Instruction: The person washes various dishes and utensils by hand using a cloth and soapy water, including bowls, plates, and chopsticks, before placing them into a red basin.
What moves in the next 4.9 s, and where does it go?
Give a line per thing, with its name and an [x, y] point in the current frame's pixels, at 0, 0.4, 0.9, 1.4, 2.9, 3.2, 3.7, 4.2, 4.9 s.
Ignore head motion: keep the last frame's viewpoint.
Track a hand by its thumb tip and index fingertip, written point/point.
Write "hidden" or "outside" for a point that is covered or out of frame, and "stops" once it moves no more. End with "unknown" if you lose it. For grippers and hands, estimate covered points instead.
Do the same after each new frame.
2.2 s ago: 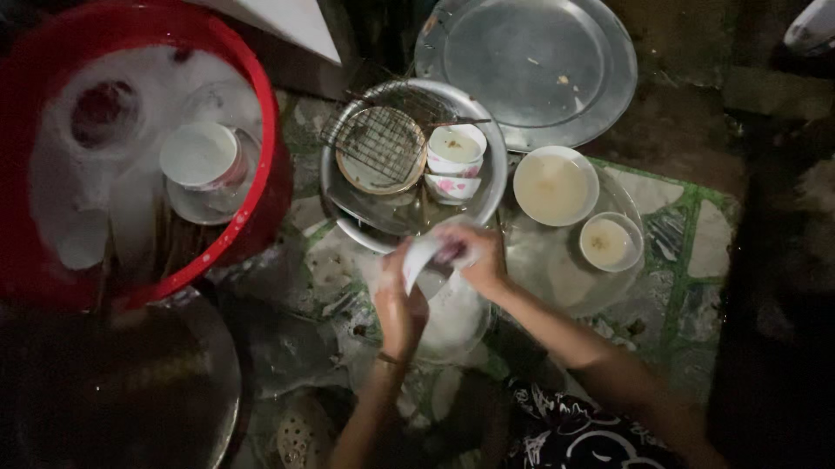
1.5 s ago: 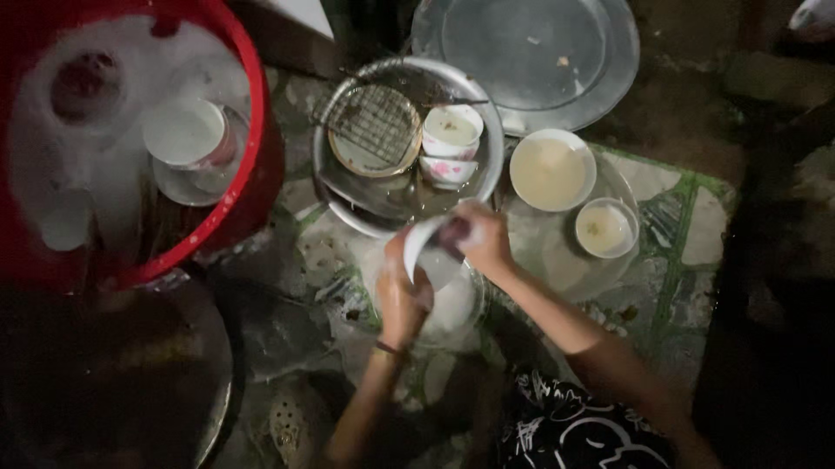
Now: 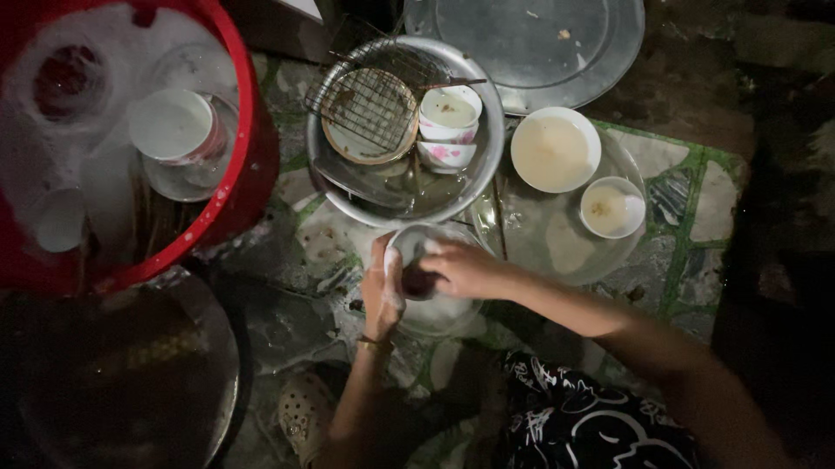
dark red dishcloth: [419, 279] [443, 257] [408, 267] [438, 263] [438, 277] [430, 273] [439, 248] [433, 272] [441, 286]
small white floral bowl: [417, 259] [408, 251] [410, 271] [382, 239] [166, 111] stops
small white floral bowl: [446, 156] [446, 156] [446, 156] [446, 156] [445, 168] [417, 151] [410, 230] [423, 260] [395, 265]
left hand: [397, 247]/[402, 231] [377, 244]/[385, 227] [414, 258]/[423, 250] [379, 234]/[345, 216] [438, 161]/[444, 169] [432, 166]/[404, 126] [383, 215]/[391, 201] [407, 253]/[415, 243] [378, 258]/[368, 240]
right hand: [429, 277]/[419, 269] [440, 272]/[433, 261] [387, 283]/[385, 272] [444, 233]/[425, 227] [448, 301]/[447, 280] [437, 293]/[418, 278] [441, 222]/[422, 243] [431, 268]/[426, 271] [439, 296]/[427, 270]

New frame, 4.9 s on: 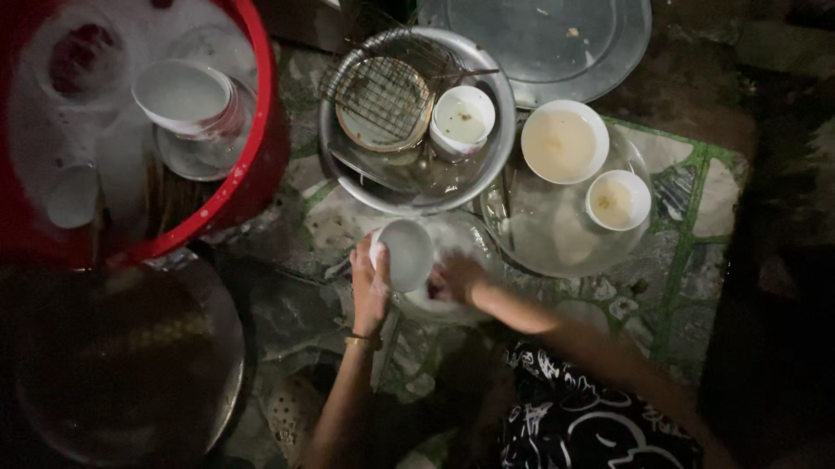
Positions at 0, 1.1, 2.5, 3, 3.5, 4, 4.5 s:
dark red dishcloth: [440, 280] [432, 271] [469, 242] [464, 232] [487, 236] [455, 253] [470, 218]
small white floral bowl: [402, 254] [416, 255] [436, 250] [425, 232] [447, 230] [446, 243] [434, 232]
left hand: [384, 247]/[373, 230] [397, 236]/[407, 226] [429, 270]/[443, 264] [420, 260]/[404, 227] [420, 255]/[427, 221] [434, 268]/[430, 249] [417, 245]/[402, 218]
right hand: [437, 290]/[427, 264] [426, 281]/[427, 270] [453, 211]/[440, 210] [458, 243]/[448, 229] [468, 227]/[473, 212] [456, 240]/[450, 235] [447, 225]/[446, 204]

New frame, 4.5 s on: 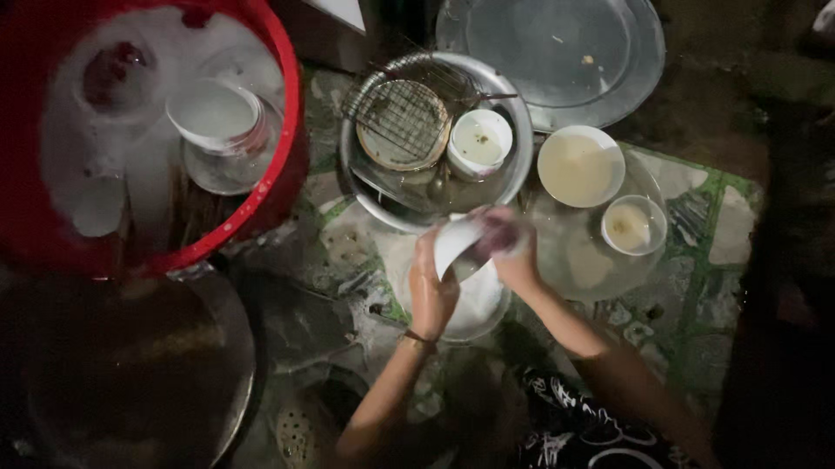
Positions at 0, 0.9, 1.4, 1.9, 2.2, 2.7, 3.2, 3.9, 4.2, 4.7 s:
dark red dishcloth: [497, 236] [453, 254] [473, 269] [472, 271] [476, 277] [468, 304] [464, 293] [455, 262] [449, 281] [476, 276]
small white floral bowl: [462, 248] [393, 210] [160, 172] [176, 190] stops
small white floral bowl: [480, 138] [480, 138] [480, 138] [480, 138] [494, 133] [492, 118] [455, 144] [450, 255] [449, 282] [466, 279]
left hand: [445, 259]/[432, 232] [367, 225]/[350, 196] [154, 184]/[141, 180] [357, 182]/[359, 173] [471, 138]/[461, 128] [480, 125]/[493, 120] [455, 179]/[467, 172] [428, 242]/[422, 226] [431, 276]/[426, 256] [450, 274]/[442, 260]
right hand: [474, 241]/[474, 220] [452, 262]/[447, 249] [461, 281]/[463, 266] [464, 282]/[462, 264] [469, 291]/[467, 274] [473, 325]/[464, 304] [461, 309]/[452, 285] [472, 267]/[460, 258] [460, 289]/[452, 279] [467, 286]/[468, 273]

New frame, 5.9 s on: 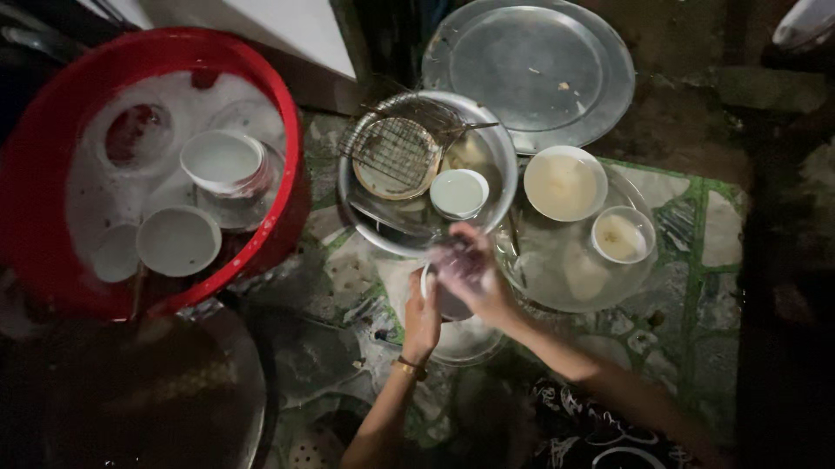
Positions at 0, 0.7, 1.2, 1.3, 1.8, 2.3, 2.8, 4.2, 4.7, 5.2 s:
dark red dishcloth: [459, 261] [454, 312] [473, 282] [465, 282] [477, 278] [463, 290] [437, 269] [459, 294] [457, 296] [471, 290]
small white floral bowl: [446, 289] [454, 293] [461, 284] [463, 279] [467, 275] [435, 276] [450, 283] [422, 254] [162, 249] [185, 246]
left hand: [433, 277]/[431, 261] [434, 287]/[428, 276] [445, 303]/[439, 265] [451, 305]/[442, 270] [447, 297]/[442, 257] [456, 290]/[465, 281] [454, 296]/[474, 296] [403, 264]/[385, 247] [146, 262]/[137, 267] [424, 208]/[417, 205]
right hand: [452, 277]/[462, 239] [458, 309]/[450, 288] [469, 283]/[462, 270] [468, 283]/[460, 273] [472, 278]/[469, 249] [454, 282]/[448, 252] [420, 281]/[421, 264] [474, 269]/[449, 269] [468, 301]/[460, 277] [477, 271]/[459, 279]

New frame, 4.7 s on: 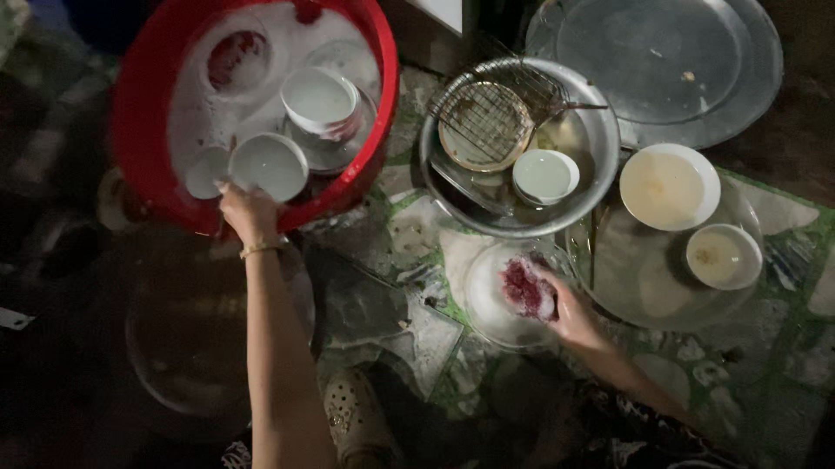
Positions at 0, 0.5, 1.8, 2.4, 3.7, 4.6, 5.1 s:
dark red dishcloth: [524, 288] [545, 287] [518, 308] [537, 287] [560, 292] [533, 277] [545, 294]
small white floral bowl: [545, 176] [545, 176] [523, 191] [542, 281] [523, 262] [523, 278] [526, 256]
left hand: [245, 175]/[236, 178] [514, 189]/[507, 184] [528, 205]/[541, 192] [518, 272]/[515, 253] [524, 281]/[538, 275] [525, 284]/[540, 283] [509, 255]/[497, 247]
right hand: [536, 297]/[534, 270] [557, 270]/[534, 273] [514, 302]/[508, 297] [533, 303]/[528, 291] [535, 292]/[547, 267] [506, 290]/[514, 280] [568, 279]/[554, 282]

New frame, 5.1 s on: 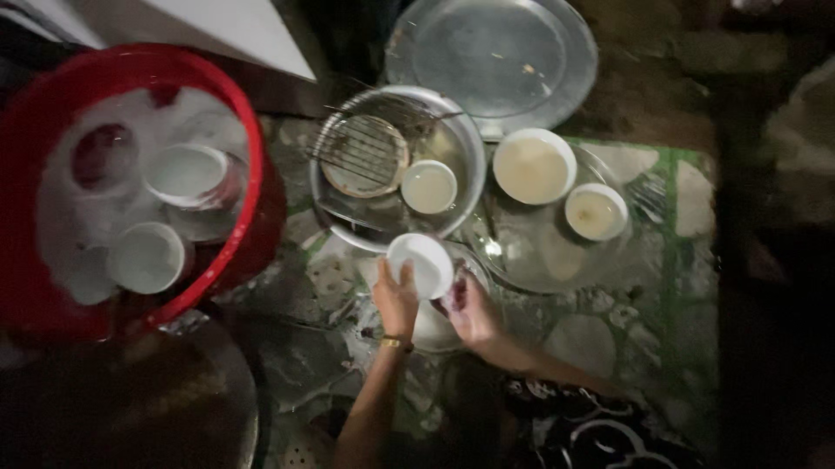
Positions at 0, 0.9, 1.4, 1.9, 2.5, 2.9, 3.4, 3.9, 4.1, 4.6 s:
dark red dishcloth: [455, 293] [418, 241] [383, 199] [302, 252] [365, 195] [488, 265] [455, 306] [472, 263] [412, 193] [371, 194]
small white floral bowl: [420, 264] [407, 230] [126, 209] [53, 235] [45, 222] stops
small white floral bowl: [429, 186] [429, 186] [429, 186] [429, 186] [429, 186] [445, 211] [460, 175] [432, 184] [416, 191] [355, 187]
left hand: [411, 269]/[400, 265] [396, 223]/[392, 207] [76, 216]/[125, 205] [50, 246]/[52, 260] [220, 133]/[222, 113] [440, 188]/[448, 184] [446, 187]/[452, 171] [416, 176]/[415, 152] [393, 176]/[401, 168] [326, 168]/[339, 159]
right hand: [469, 273]/[459, 280] [418, 242]/[405, 216] [388, 209]/[370, 177] [302, 262]/[296, 239] [376, 189]/[366, 186] [497, 257]/[497, 243] [450, 312]/[462, 298] [476, 231]/[462, 242] [420, 204]/[416, 189] [359, 202]/[359, 200]

